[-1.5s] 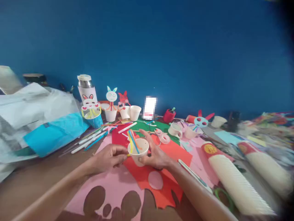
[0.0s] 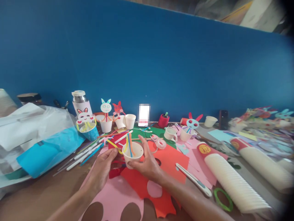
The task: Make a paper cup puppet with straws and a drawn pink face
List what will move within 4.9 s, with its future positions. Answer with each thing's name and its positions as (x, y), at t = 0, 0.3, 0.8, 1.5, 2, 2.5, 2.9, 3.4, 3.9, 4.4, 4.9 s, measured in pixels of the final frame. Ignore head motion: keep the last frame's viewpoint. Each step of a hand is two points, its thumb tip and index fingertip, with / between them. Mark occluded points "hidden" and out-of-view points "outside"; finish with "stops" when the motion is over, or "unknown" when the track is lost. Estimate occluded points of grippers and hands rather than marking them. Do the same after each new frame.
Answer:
left hand: (120, 149)/(121, 151) (121, 151)/(120, 153) (119, 151)/(119, 148) (121, 156)/(123, 153) (121, 151)/(122, 148) (128, 140)/(130, 141) (128, 146)/(131, 148) (128, 150)/(133, 144) (134, 149)/(134, 149) (131, 148)/(130, 152) (133, 148)/(131, 153)
right hand: (130, 163)/(139, 135) (130, 165)/(138, 137) (129, 167)/(137, 139) (130, 168)/(136, 140) (131, 167)/(137, 140) (135, 159)/(142, 135) (134, 159)/(140, 136) (133, 162)/(137, 137) (130, 166)/(136, 139) (137, 150)/(134, 146) (136, 155)/(132, 148)

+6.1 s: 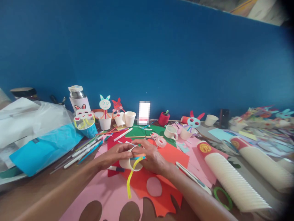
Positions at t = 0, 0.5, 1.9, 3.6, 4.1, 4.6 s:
white paper cup with colored straws: (130, 159) (131, 148) (138, 152) hidden (119, 138) (119, 137)
thin wooden stick: (140, 137) (140, 137) (140, 137) (140, 137) (139, 138) (139, 129)
left hand: (134, 153)/(140, 151) (131, 152)/(134, 139) (135, 152)/(139, 143) unknown
right hand: (136, 156)/(130, 155) (140, 143)/(136, 148) (141, 148)/(145, 152) (146, 137)/(144, 137) (148, 137)/(145, 138) (149, 131)/(146, 129)

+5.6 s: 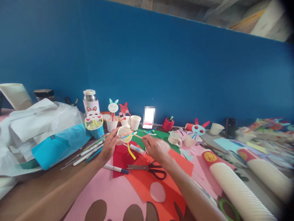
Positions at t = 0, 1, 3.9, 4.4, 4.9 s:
white paper cup with colored straws: (124, 136) (126, 137) (127, 141) stops
thin wooden stick: (138, 137) (138, 139) hidden (132, 139) (132, 139)
left hand: (121, 134)/(124, 127) (124, 136)/(125, 129) (127, 138)/(128, 133) (127, 137)/(128, 133) (129, 139)/(130, 135)

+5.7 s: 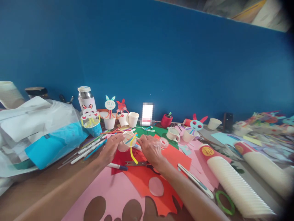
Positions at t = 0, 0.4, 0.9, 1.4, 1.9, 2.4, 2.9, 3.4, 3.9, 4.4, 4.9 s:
white paper cup with colored straws: (127, 141) (130, 142) (127, 143) (128, 141) (129, 143) (129, 144) (130, 145) (131, 148) (129, 145) (130, 146) (130, 149)
left hand: (127, 135)/(130, 134) (130, 139)/(131, 136) (126, 136)/(128, 137) (127, 137)/(129, 135) (128, 139)/(129, 136) (129, 139)/(131, 139) (129, 140)/(133, 140) (131, 143)/(135, 141) (130, 139)/(133, 140) (130, 141)/(133, 141) (130, 145)/(133, 145)
right hand: (138, 139)/(141, 142) (139, 141)/(142, 150) (139, 139)/(141, 142) (136, 140)/(140, 148) (136, 140)/(140, 149) (140, 142)/(142, 148) (141, 143)/(141, 146) (137, 141)/(143, 150) (139, 141)/(142, 147) (137, 140)/(142, 148) (135, 141)/(141, 150)

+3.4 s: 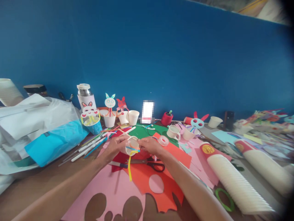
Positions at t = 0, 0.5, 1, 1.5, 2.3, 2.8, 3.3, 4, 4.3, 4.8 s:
white paper cup with colored straws: (131, 145) (130, 143) (130, 144) (130, 147) (119, 133) (120, 135) (130, 144) (133, 146) (131, 145) (134, 147)
thin wooden stick: (129, 136) (128, 135) (128, 134) (128, 136) (143, 132) (141, 135) (147, 139) (158, 147) (164, 152) (164, 152)
left hand: (131, 141)/(135, 139) (130, 137)/(133, 138) (130, 139)/(134, 139) (130, 143)/(133, 143) (116, 126)/(118, 125) (115, 127)/(118, 128) (128, 138)/(130, 135) (131, 140)/(135, 138) (129, 139)/(133, 137) (132, 140)/(136, 139)
right hand: (137, 139)/(143, 148) (139, 139)/(142, 145) (137, 138)/(142, 146) (136, 139)/(141, 148) (152, 135)/(153, 139) (148, 136)/(148, 140) (136, 136)/(134, 141) (134, 143)/(135, 151) (133, 141)/(132, 146) (136, 142)/(136, 148)

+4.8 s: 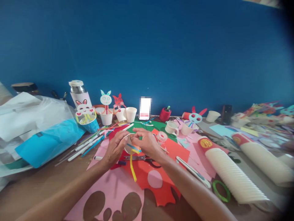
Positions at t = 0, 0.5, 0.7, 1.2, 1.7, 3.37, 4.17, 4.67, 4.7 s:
left hand: (129, 137)/(133, 136) (130, 138)/(135, 137) (130, 139)/(134, 136) (130, 142)/(133, 134) (125, 133)/(131, 130) (123, 128)/(125, 128) (125, 133)/(125, 132) (125, 134)/(126, 136) (126, 134)/(126, 136)
right hand: (134, 139)/(133, 145) (134, 139)/(133, 146) (133, 138)/(133, 145) (134, 137)/(131, 141) (134, 135)/(132, 134) unknown

